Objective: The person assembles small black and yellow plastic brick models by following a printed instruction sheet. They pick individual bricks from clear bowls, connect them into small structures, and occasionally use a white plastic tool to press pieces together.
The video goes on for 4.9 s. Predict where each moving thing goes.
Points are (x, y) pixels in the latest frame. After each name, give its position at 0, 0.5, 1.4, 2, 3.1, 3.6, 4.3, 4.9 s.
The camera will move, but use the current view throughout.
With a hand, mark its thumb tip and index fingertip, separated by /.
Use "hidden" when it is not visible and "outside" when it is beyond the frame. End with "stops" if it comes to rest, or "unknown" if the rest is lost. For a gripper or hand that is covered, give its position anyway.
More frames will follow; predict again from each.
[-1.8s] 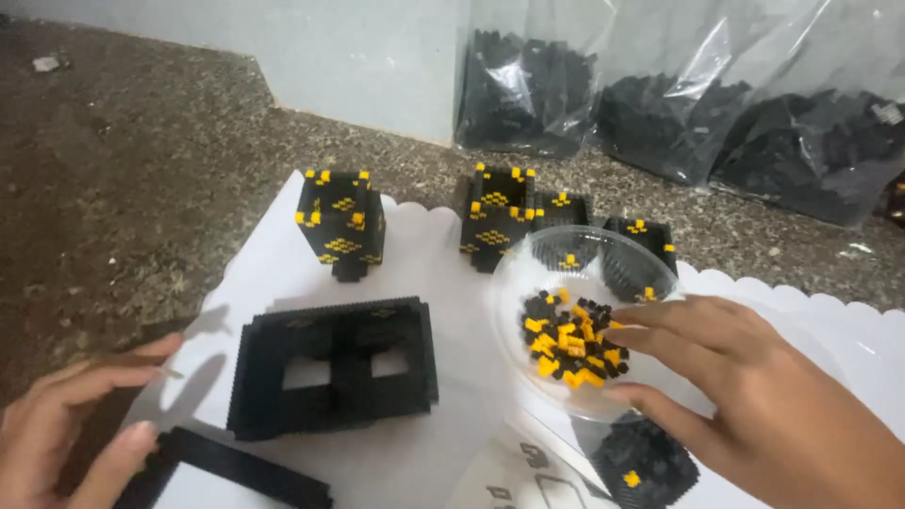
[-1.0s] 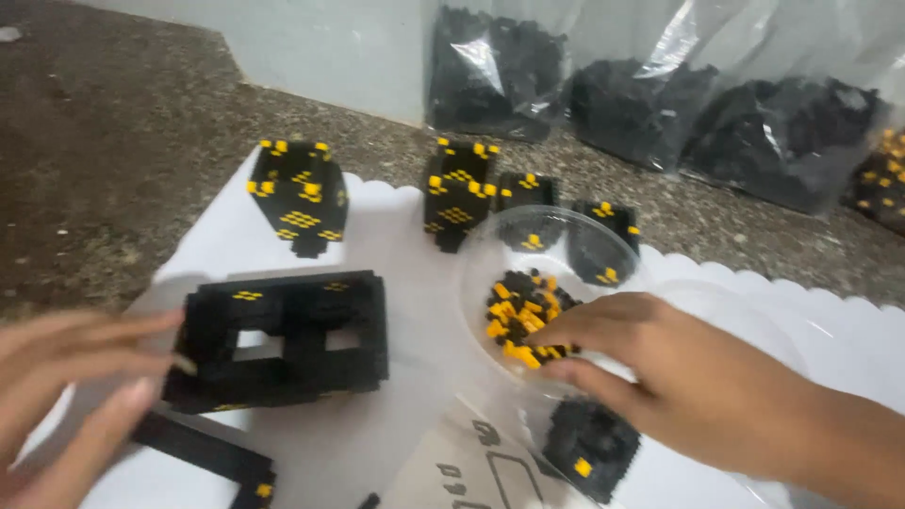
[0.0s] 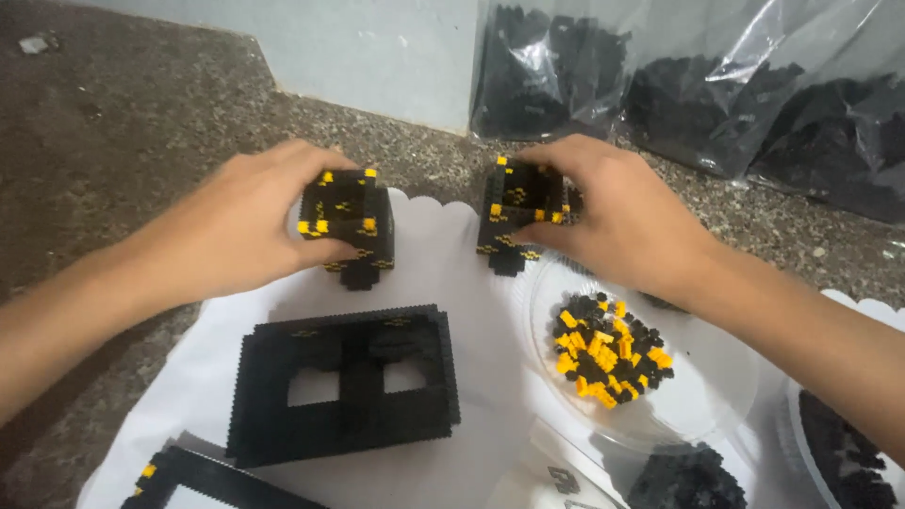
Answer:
black and yellow brick tower: (348, 226) (349, 225) (363, 234) (354, 240) (493, 338) (392, 192) (390, 269) (390, 269)
black and yellow brick tower: (520, 213) (523, 214) (538, 226) (538, 226) (872, 258) (598, 174) (486, 241) (486, 241)
printed instruction sheet: (563, 478) (563, 478) (563, 478) (563, 478) (563, 478) (563, 478) (563, 478) outside
left hand: (358, 250)/(358, 178) (353, 256)/(343, 173) (296, 264)/(276, 156) (364, 267)/(356, 159) (547, 375)/(555, 372) (429, 208)/(383, 69) outside/(452, 439) outside
right hand: (522, 241)/(516, 162) (522, 241)/(519, 161) (645, 288)/(646, 214) (741, 425)/(752, 307) outside/(801, 265) (617, 133)/(629, 77) outside outside

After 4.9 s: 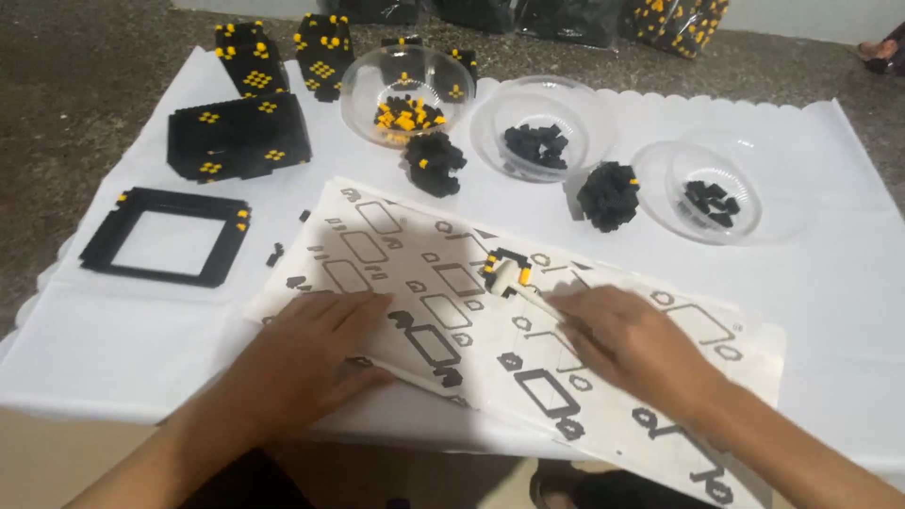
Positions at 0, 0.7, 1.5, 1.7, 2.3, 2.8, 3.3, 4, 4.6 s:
small black and yellow brick ring: (506, 271) (506, 271) (473, 222) (472, 219) (482, 222) (496, 212) (496, 213) (471, 207) (484, 208)
white plastic hammer tool: (526, 291) (564, 318) (552, 307) stops
left hand: (388, 374)/(389, 299) (482, 328)/(490, 234) (475, 250)/(480, 188) (475, 249)/(479, 187) (475, 246)/(477, 192) (465, 233)/(466, 191) (462, 224)/(460, 186) (448, 200)/(439, 175) (467, 226)/(473, 178)
right hand: (560, 332)/(547, 308) (616, 308)/(603, 313) (495, 241)/(485, 236) (498, 236)/(487, 235) (501, 236)/(496, 228) (517, 224)/(505, 222) (521, 224)/(504, 223) (576, 176)/(562, 177) (522, 228)/(513, 202)

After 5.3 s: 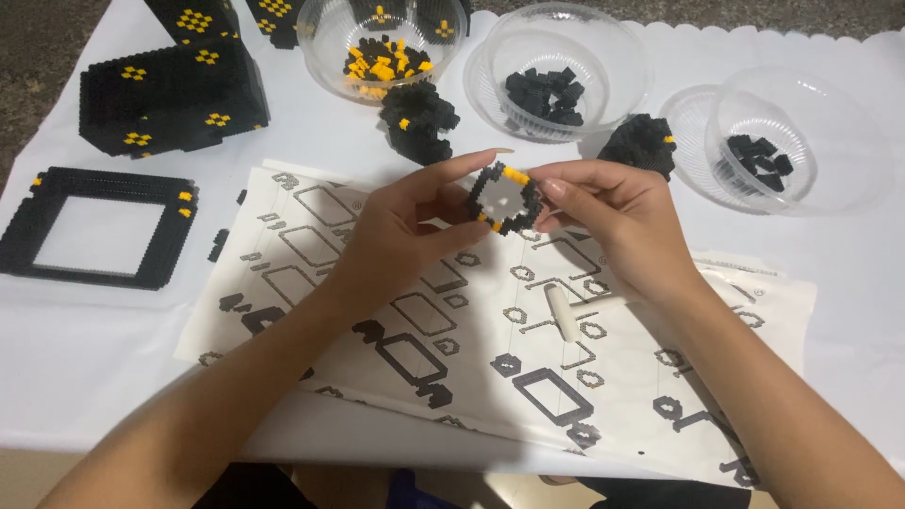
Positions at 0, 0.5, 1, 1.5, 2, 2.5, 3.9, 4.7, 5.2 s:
small black and yellow brick ring: (505, 198) (503, 199) (517, 210) (518, 205) (510, 198) (505, 193) (500, 203) (534, 203) (543, 198)
left hand: (486, 229)/(495, 157) (487, 234)/(485, 163) (506, 246)/(512, 175) (509, 243)/(511, 173) (499, 239)/(496, 170) (490, 227)/(492, 160) (493, 240)/(484, 174) (401, 28)/(400, 30) (465, 6)/outside
right hand: (546, 186)/(528, 176) (547, 195)/(530, 170) (539, 192)/(528, 200) (558, 163)/(523, 184) (576, 159)/(541, 178) (594, 150)/(558, 170) (533, 205)/(509, 207) (553, 187)/(535, 193) (552, 191)/(536, 176)

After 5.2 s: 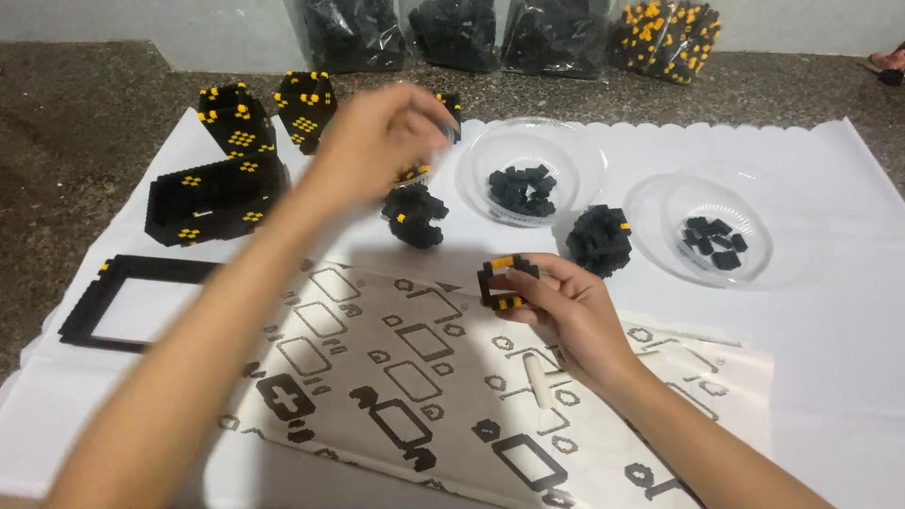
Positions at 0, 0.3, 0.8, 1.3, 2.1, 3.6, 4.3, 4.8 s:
small black and yellow brick ring: (508, 283) (503, 297) (500, 310) (489, 324) (483, 328) (477, 331) (451, 372) (450, 351)
white plastic hammer tool: (549, 380) (549, 380) (549, 380) (549, 380) (549, 380) (549, 380) (563, 351) (531, 341)
left hand: (438, 142)/(446, 118) (457, 250)/(467, 226) (468, 283)/(475, 265) (459, 299)/(467, 282) (458, 305)/(467, 288) (455, 308)/(467, 289) (451, 413)/(444, 346) (443, 386)/(465, 321)
right hand: (513, 278)/(502, 264) (507, 283)/(497, 281) (500, 301)/(495, 301) (484, 312)/(483, 315) (483, 318)/(480, 320) (461, 318)/(460, 322) (636, 415)/(610, 363) (569, 371)/(553, 386)

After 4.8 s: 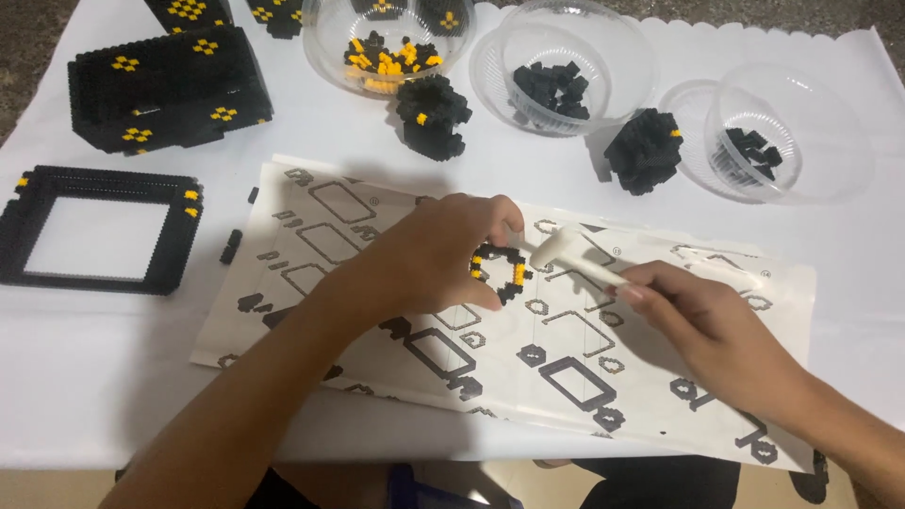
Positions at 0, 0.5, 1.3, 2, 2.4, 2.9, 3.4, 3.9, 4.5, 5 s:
small black and yellow brick ring: (498, 273) (495, 276) (487, 263) (477, 261) (492, 221) (503, 211) (508, 215) stops
white plastic hammer tool: (577, 260) (551, 278) (584, 334) stops
tiny black brick: hidden (547, 251) (549, 251) (529, 233) (531, 227) (534, 226) (537, 231) (537, 233) hidden hidden
left hand: (491, 311)/(514, 239) (491, 313)/(512, 245) (474, 294)/(499, 243) (486, 262)/(504, 231) (510, 206)/(513, 191) (522, 213)/(540, 185) (526, 219)/(541, 182) stops
right hand: (633, 290)/(607, 306) (616, 301)/(594, 297) (564, 273)/(539, 240) (535, 238)/(521, 233) (539, 228)/(524, 217) (543, 230)/(546, 217) stops

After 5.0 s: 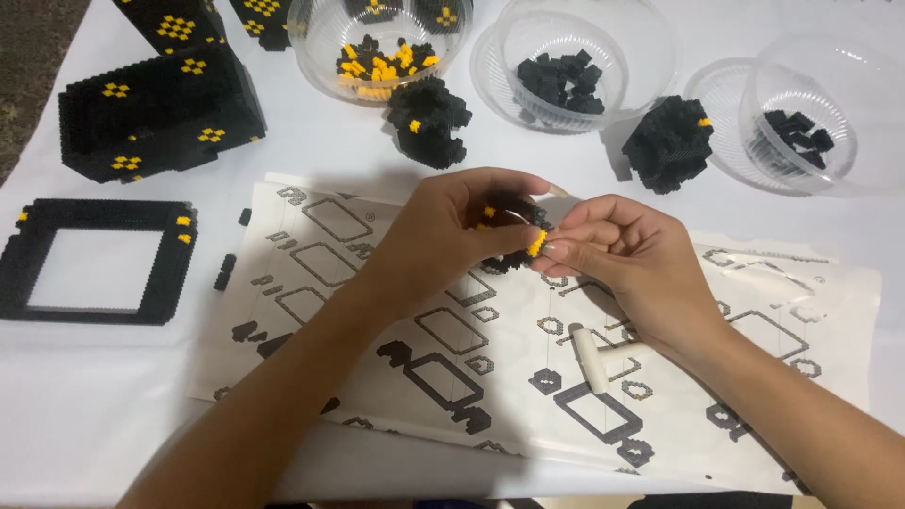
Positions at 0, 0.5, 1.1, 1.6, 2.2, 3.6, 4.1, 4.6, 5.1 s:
small black and yellow brick ring: (515, 235) (510, 232) (516, 236) (518, 232) (494, 274) (493, 297) stops
white plastic hammer tool: (605, 358) (605, 358) (605, 358) (605, 358) (605, 358) (619, 258) (595, 283) (565, 282) (578, 303)
left hand: (534, 238)/(547, 193) (531, 234)/(551, 192) (540, 243)/(553, 194) (544, 241)/(554, 205) (478, 316)/(519, 256) (480, 340)/(529, 222) (479, 341)/(532, 228) (478, 347)/(526, 220) (479, 347)/(529, 221)
right hand: (553, 249)/(559, 232) (555, 247)/(558, 231) (551, 258)/(563, 229) (548, 257)/(547, 210) (732, 388)/(705, 325) (714, 334)/(672, 314) (714, 345)/(671, 313) (670, 366)/(639, 298) (657, 389)/(640, 330)

